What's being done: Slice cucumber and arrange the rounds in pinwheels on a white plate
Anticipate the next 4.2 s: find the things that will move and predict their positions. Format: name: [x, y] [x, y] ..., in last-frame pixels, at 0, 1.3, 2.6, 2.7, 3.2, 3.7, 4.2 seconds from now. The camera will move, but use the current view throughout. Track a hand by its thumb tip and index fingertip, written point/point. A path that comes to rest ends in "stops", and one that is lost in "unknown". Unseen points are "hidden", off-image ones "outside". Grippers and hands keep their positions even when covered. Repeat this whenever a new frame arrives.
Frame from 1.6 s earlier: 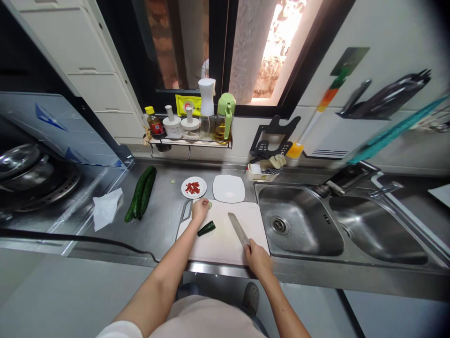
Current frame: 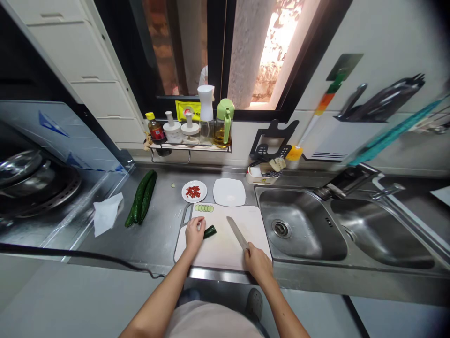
kitchen knife with black handle: [240, 238] [227, 234] [221, 239] [222, 241] [224, 243] [223, 240] [222, 239]
left hand: [203, 220]/[204, 218] [210, 230]/[213, 226] stops
right hand: [248, 250]/[247, 249] [234, 244]/[234, 247] [227, 248]/[226, 249] stops

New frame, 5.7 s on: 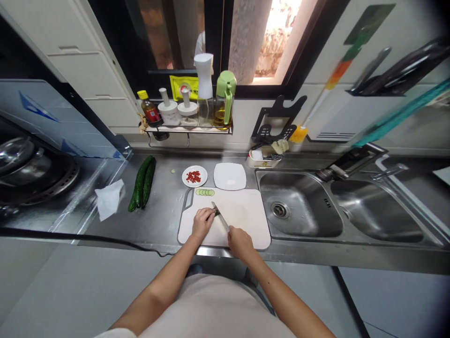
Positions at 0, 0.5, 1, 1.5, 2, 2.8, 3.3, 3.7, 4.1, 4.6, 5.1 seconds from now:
kitchen knife with black handle: [224, 223] [222, 220] [223, 223] [225, 226] [222, 222] [223, 222] [225, 226] [222, 220] [218, 216] [227, 229] [219, 217]
right hand: [231, 232]/[229, 234] [229, 228]/[227, 229] [230, 231]/[228, 232] [232, 235]/[230, 236] [230, 231]/[227, 231] [230, 231]/[227, 232] [231, 235]/[229, 236] [229, 229]/[226, 229] [226, 225]/[223, 223] [233, 238]/[232, 238] [227, 226]/[224, 225]

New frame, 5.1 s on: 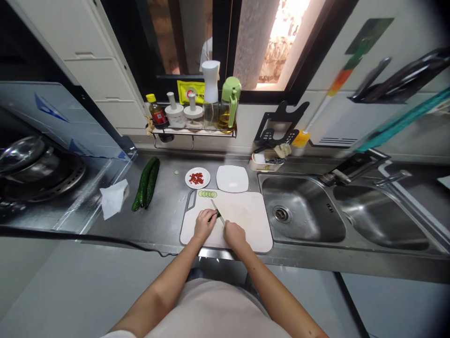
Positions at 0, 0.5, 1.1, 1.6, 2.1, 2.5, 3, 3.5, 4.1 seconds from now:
kitchen knife with black handle: [221, 219] [223, 221] [231, 233] [233, 236] [240, 225] [241, 225] [243, 227] [248, 231] [243, 224]
thin cucumber round: hidden hidden hidden [221, 215] [222, 213] [222, 213] [224, 216] [218, 206] [218, 195]
left hand: [215, 215]/[217, 213] [215, 215]/[218, 212] [215, 215]/[218, 212] [215, 215]/[217, 211] [210, 210]/[211, 205] [216, 205]/[217, 202] [223, 214]/[224, 213] [215, 205]/[215, 204] [214, 194]/[217, 193]
right hand: [229, 228]/[226, 227] [231, 229]/[228, 229] [237, 242]/[236, 242] [240, 245]/[238, 246] [249, 233]/[245, 231] [251, 231]/[248, 221] [252, 233]/[250, 223] [257, 239]/[255, 232] [250, 236]/[249, 236]

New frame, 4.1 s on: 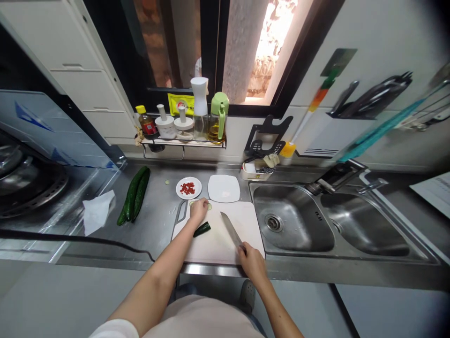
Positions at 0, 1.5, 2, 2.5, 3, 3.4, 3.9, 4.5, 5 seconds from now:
kitchen knife with black handle: [234, 236] [233, 232] [228, 232] [218, 231] [215, 233] [215, 233] [218, 239] [216, 235] [219, 241]
left hand: [205, 205]/[208, 203] [200, 217]/[201, 215] [205, 227]/[208, 222] stops
right hand: [241, 248]/[241, 249] [237, 244]/[237, 247] [233, 243]/[232, 245] [224, 241]/[224, 242] [222, 242]/[221, 242] [221, 243]/[220, 243] [225, 251]/[223, 250] [222, 246]/[221, 245] [225, 253]/[224, 252]

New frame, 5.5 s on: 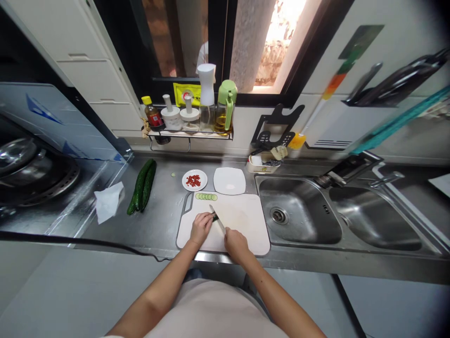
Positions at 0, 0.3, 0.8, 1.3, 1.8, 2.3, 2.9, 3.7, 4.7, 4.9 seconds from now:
right hand: [228, 235]/[226, 235] [231, 240]/[228, 240] [228, 234]/[226, 234] [230, 239]/[228, 239] [228, 234]/[225, 234] [230, 238]/[227, 238] [227, 234]/[223, 232] [228, 235]/[225, 234] [232, 244]/[229, 242] [232, 244]/[229, 242]

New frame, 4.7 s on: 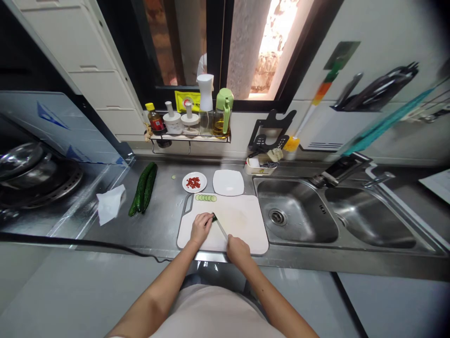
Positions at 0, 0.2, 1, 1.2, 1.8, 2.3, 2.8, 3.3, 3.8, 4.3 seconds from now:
kitchen knife with black handle: [224, 233] [224, 232] [218, 220] [219, 223] [227, 231] [233, 223] stops
thin cucumber round: hidden hidden hidden hidden [218, 216] [221, 208] [223, 213] [220, 209] [216, 201] [219, 199]
left hand: [211, 219]/[214, 215] [211, 219]/[214, 216] [211, 218]/[214, 215] [210, 218]/[214, 215] [209, 218]/[213, 215] [207, 208]/[209, 204] [221, 213]/[222, 210] [217, 208]/[217, 208] [214, 201]/[213, 201] [214, 198]/[216, 198]
right hand: [232, 243]/[229, 242] [232, 243]/[229, 242] [225, 229]/[221, 227] [226, 231]/[223, 230] [232, 240]/[231, 241] [238, 232]/[238, 223] [241, 238]/[241, 225] [245, 238]/[245, 233] [242, 235]/[242, 237] [241, 235]/[241, 236]

